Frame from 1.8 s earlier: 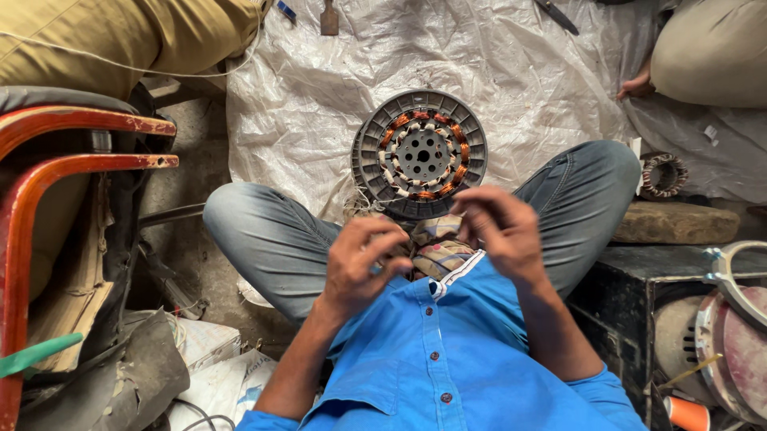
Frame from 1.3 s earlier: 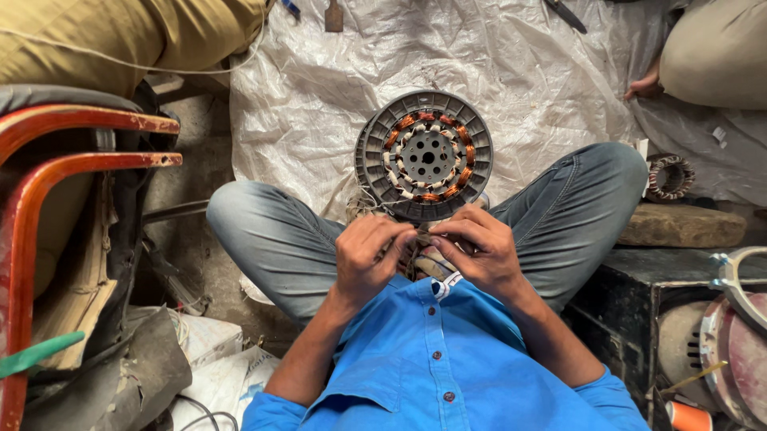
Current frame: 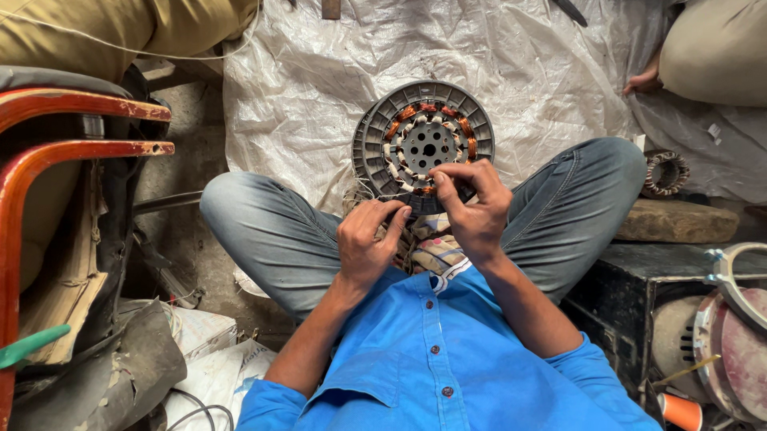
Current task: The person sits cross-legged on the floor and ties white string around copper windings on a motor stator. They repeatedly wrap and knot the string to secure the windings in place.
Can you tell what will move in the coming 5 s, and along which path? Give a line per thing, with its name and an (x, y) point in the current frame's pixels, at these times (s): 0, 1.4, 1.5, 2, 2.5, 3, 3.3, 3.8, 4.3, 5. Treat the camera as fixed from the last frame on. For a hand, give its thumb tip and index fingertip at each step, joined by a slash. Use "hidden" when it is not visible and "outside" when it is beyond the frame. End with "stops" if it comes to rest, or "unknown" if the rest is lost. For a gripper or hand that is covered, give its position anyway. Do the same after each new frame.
white string: (405, 198) (406, 196) (406, 193) (408, 189) (408, 191) (412, 223) (422, 228) (406, 243) (416, 237) (510, 205)
left hand: (408, 209)/(401, 207) (410, 206)/(396, 195) (411, 204)/(394, 192) (410, 202)/(398, 196) (408, 200)/(402, 201) (424, 269)/(419, 266) (415, 261)/(410, 254) (416, 246)/(416, 248) (422, 268)/(423, 270) (409, 234)/(415, 225)
right hand: (439, 175)/(438, 172) (416, 179)/(417, 171) (416, 183)/(419, 172) (420, 179)/(424, 175) (420, 180)/(425, 174) (422, 236)/(430, 217) (429, 249)/(418, 236) (413, 311)/(398, 307) (431, 246)/(420, 237) (631, 166)/(656, 159)

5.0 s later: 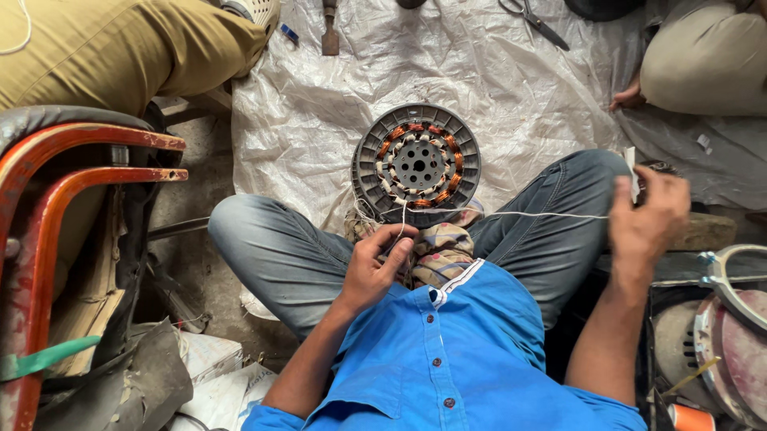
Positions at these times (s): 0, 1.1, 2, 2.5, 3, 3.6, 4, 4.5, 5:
white string: (503, 213) (528, 211) (528, 218) (543, 183) (577, 162) (565, 213) (590, 198) (577, 231) (574, 224)
left hand: (408, 243)/(414, 234) (416, 226)/(416, 211) (408, 232)/(404, 216) (415, 236)/(413, 223) (410, 235)/(408, 223) (412, 232)/(412, 221) (420, 238)/(419, 222) (421, 244)/(420, 222) (415, 247)/(417, 237)
right hand: (616, 173)/(640, 165) (474, 220)/(481, 193) (576, 225)/(571, 224) (471, 228)/(472, 205) unknown

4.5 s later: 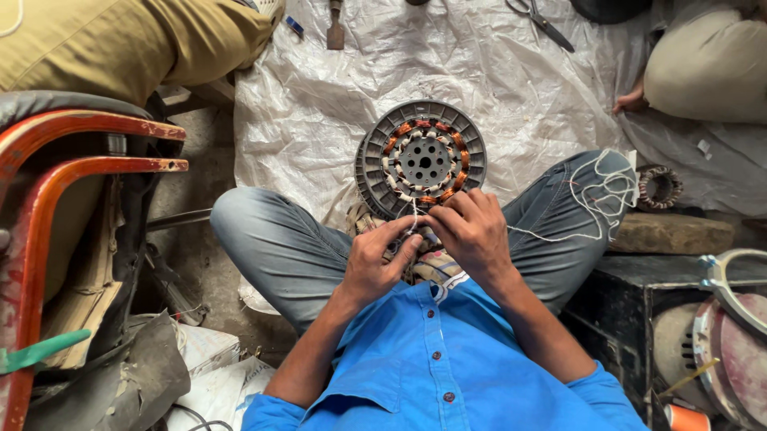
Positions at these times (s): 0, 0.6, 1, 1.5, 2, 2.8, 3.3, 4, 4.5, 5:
left hand: (419, 239)/(418, 218) (412, 243)/(415, 233) (412, 235)/(414, 217) (413, 207)/(412, 187) (419, 203)/(420, 188) (406, 208)/(408, 189) (403, 203)/(401, 188) (398, 206)/(397, 192) (404, 213)/(402, 196) (406, 217)/(398, 206)
right hand: (426, 221)/(434, 211) (428, 292)/(430, 277) (401, 283)/(405, 276) (441, 245)/(437, 254) (464, 222)/(456, 235) (419, 238)/(419, 250) (427, 202)/(425, 177) (408, 190)/(413, 182) (424, 198)/(429, 188) (435, 206)/(443, 198)

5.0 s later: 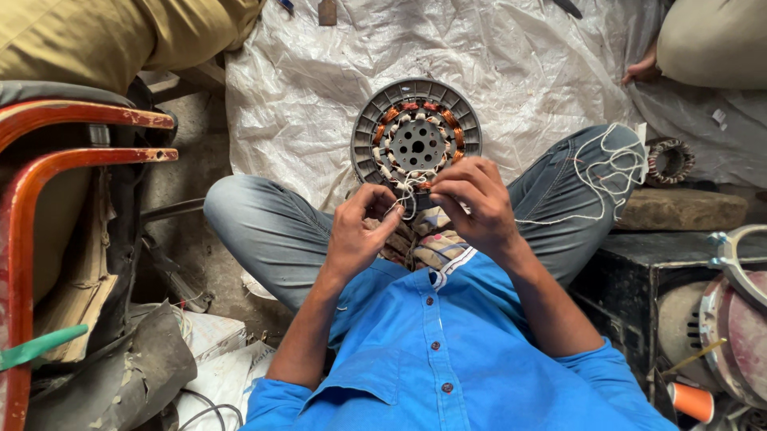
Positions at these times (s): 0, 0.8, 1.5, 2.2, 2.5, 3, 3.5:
left hand: (403, 209)/(394, 197) (377, 225)/(383, 213) (397, 187)/(402, 168) (402, 198)/(406, 182) (405, 192)/(407, 175) (414, 193)/(417, 175) (407, 186)/(412, 159)
right hand: (432, 198)/(440, 188) (417, 219)/(428, 198) (401, 219)/(396, 213) (505, 221)/(502, 218) (532, 213)/(530, 210) (409, 214)/(417, 196) (421, 200)/(422, 190)

